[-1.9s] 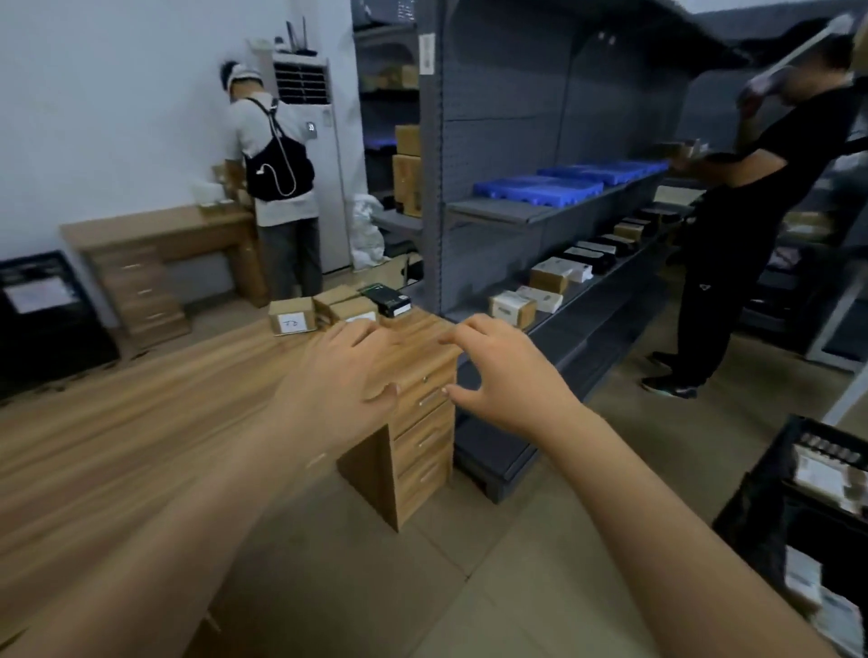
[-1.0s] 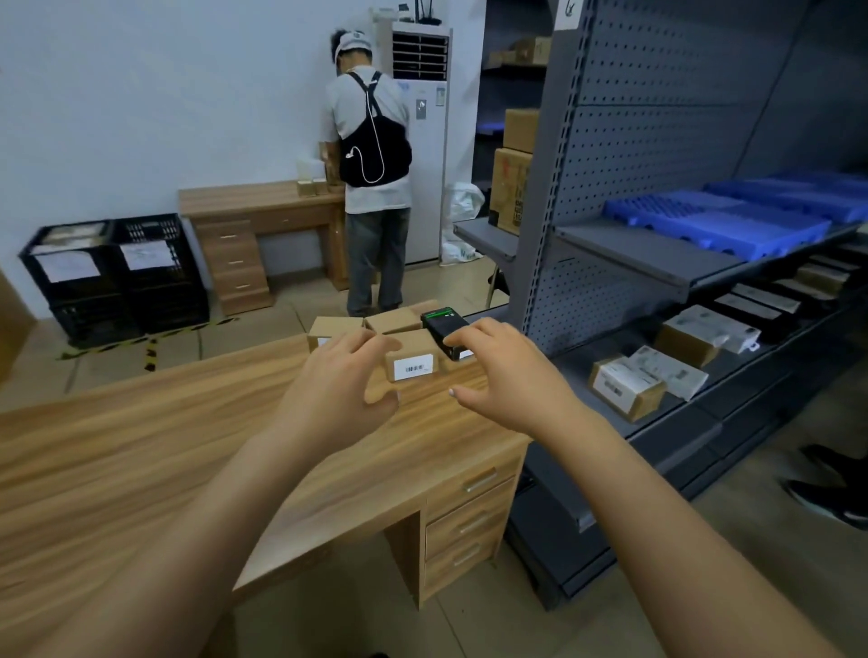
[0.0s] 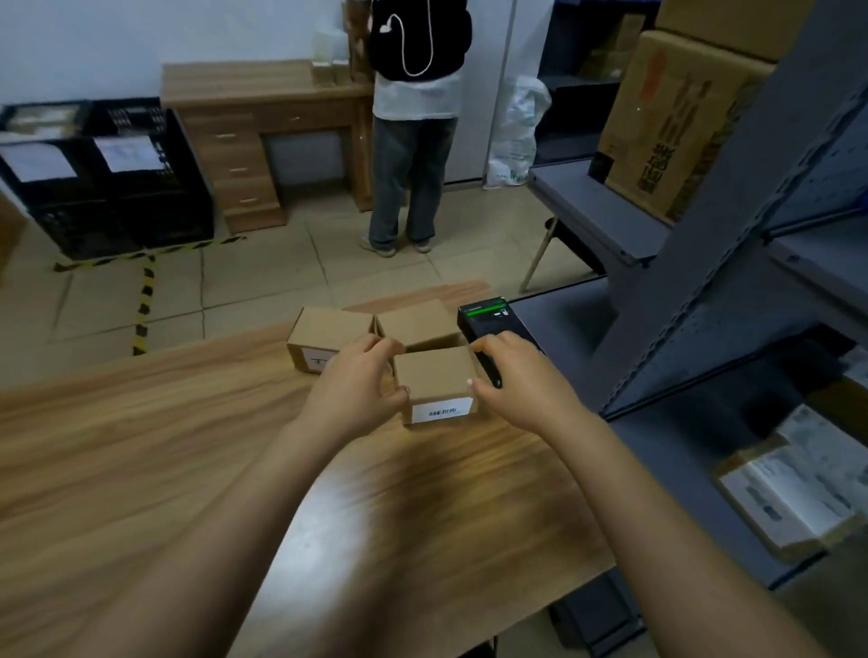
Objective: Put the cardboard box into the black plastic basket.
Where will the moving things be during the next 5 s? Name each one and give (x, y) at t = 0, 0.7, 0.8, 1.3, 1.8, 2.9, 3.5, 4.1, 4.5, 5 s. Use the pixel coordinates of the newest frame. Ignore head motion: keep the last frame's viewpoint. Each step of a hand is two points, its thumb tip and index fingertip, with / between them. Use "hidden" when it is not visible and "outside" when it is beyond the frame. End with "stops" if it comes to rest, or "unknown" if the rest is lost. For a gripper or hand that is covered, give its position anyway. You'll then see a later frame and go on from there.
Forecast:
brown cardboard box with shipping label: (437, 384) (432, 381) (433, 385) (425, 432) (426, 455) (465, 475) (452, 485) (435, 482) (408, 482) (408, 469)
left hand: (411, 384)/(405, 342) (431, 388)/(393, 354) (433, 390)/(392, 355) (409, 460)/(388, 419) (401, 501)/(388, 452) (473, 556)/(445, 504) (507, 532)/(423, 465) (436, 535)/(388, 460) (380, 524)/(368, 454) (364, 516)/(346, 450)
right hand: (467, 377)/(471, 341) (448, 374)/(459, 338) (449, 383)/(459, 346) (443, 443)/(459, 414) (454, 466)/(472, 427) (502, 461)/(491, 418) (506, 515)/(482, 482) (469, 496)/(444, 432) (439, 510)/(433, 436) (438, 507)/(433, 422)

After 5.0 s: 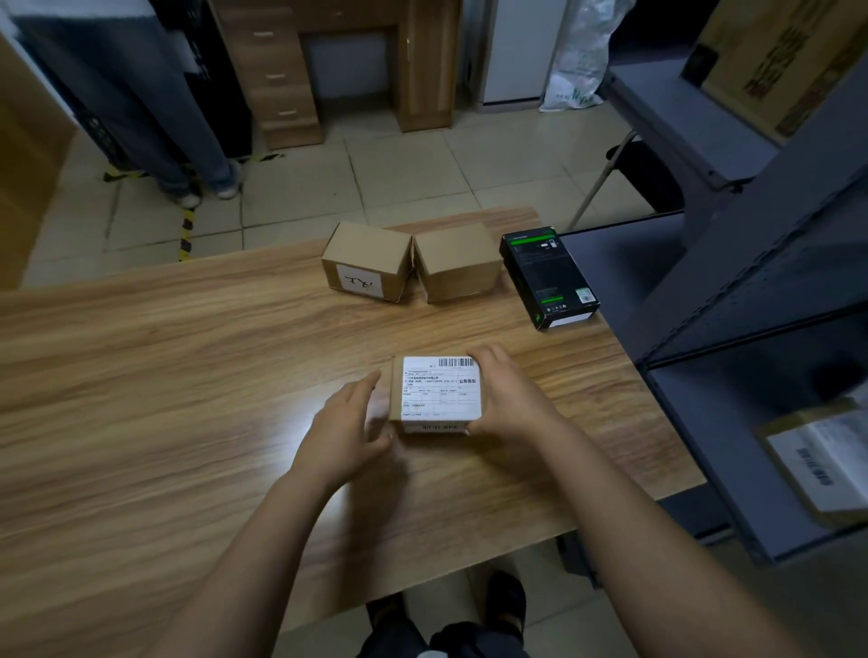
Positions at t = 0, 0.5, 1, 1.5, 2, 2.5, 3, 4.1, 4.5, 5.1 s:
brown cardboard box with shipping label: (437, 393) (515, 188) outside hidden hidden hidden hidden hidden hidden hidden
left hand: (391, 431)/(376, 368) (421, 265)/(420, 164) unknown
right hand: (464, 432)/(466, 349) (554, 244)/(576, 107) unknown

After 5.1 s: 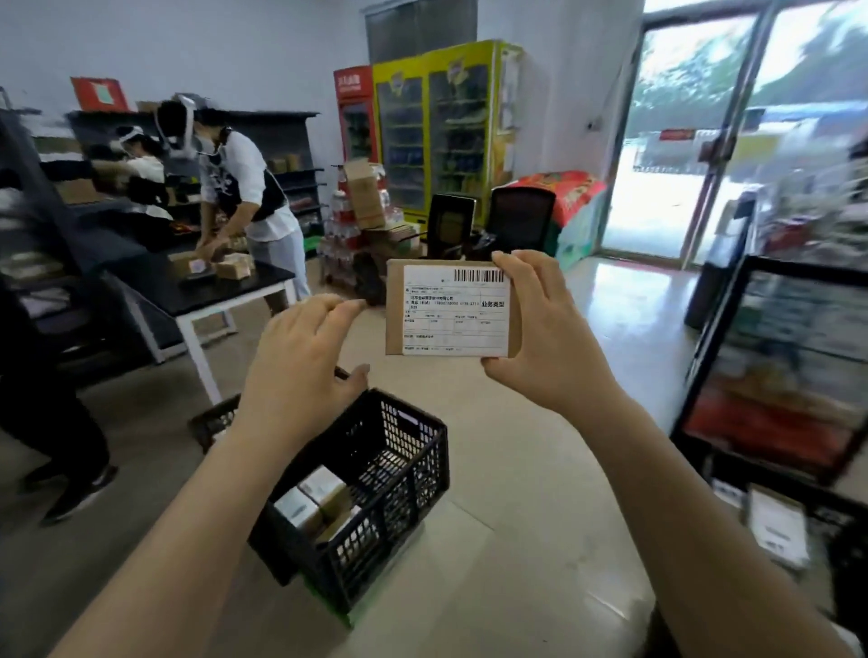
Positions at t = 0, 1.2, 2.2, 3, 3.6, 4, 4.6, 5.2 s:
brown cardboard box with shipping label: (452, 309) outside outside outside outside outside outside outside
left hand: (362, 371)/(356, 307) outside outside outside outside outside outside outside
right hand: (483, 354)/(499, 255) outside outside outside outside outside outside outside

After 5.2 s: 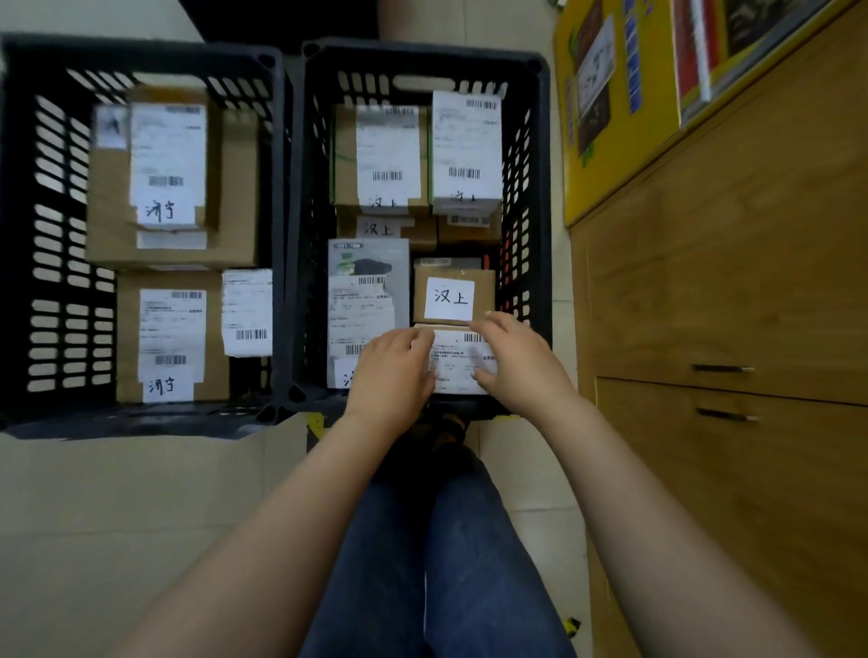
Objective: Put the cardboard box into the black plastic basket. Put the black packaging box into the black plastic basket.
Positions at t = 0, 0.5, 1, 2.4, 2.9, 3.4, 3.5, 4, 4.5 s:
brown cardboard box with shipping label: (457, 360) (462, 396) (462, 396) hidden hidden hidden hidden hidden hidden
left hand: (431, 369)/(427, 333) (249, 147)/(195, 43) unknown
right hand: (474, 369)/(471, 318) (341, 111)/outside unknown

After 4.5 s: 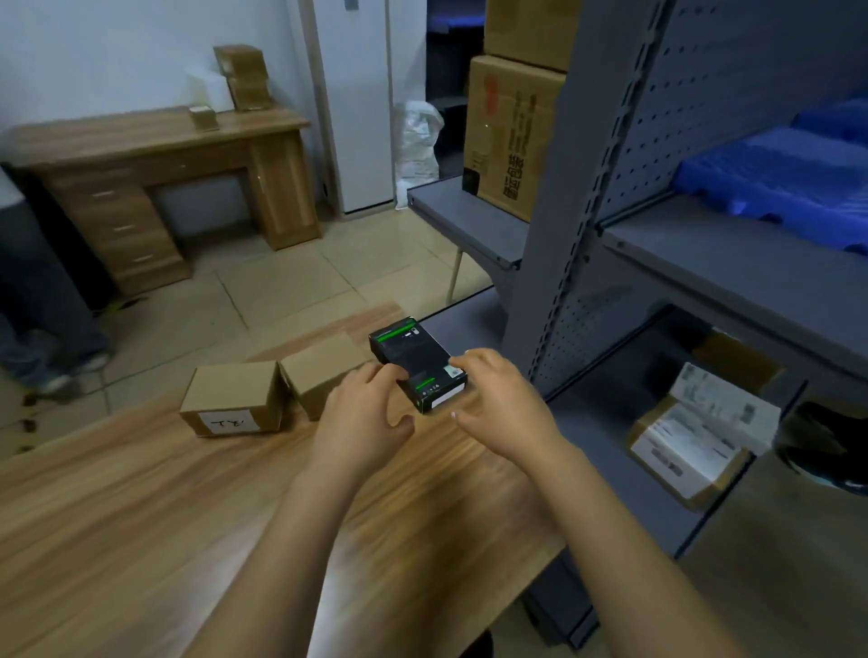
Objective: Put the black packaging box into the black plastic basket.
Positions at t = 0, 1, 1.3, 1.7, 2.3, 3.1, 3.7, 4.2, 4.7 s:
black packaging box with green stripes: (418, 364) (417, 389) (414, 453) (410, 496) (361, 481) (293, 515) (291, 514) (303, 401) outside
left hand: (415, 413)/(409, 367) (416, 452)/(395, 391) (397, 538)/(388, 457) (378, 604)/(374, 502) (363, 578)/(351, 489) (267, 630)/(277, 564) (207, 603)/(194, 577) (212, 513)/(203, 454) (210, 158)/outside
right hand: (456, 406)/(450, 354) (442, 441)/(437, 389) (438, 525)/(437, 455) (427, 571)/(441, 508) (385, 552)/(384, 493) (323, 585)/(325, 523) (248, 596)/(343, 496) (266, 501)/(358, 402) (347, 197)/outside

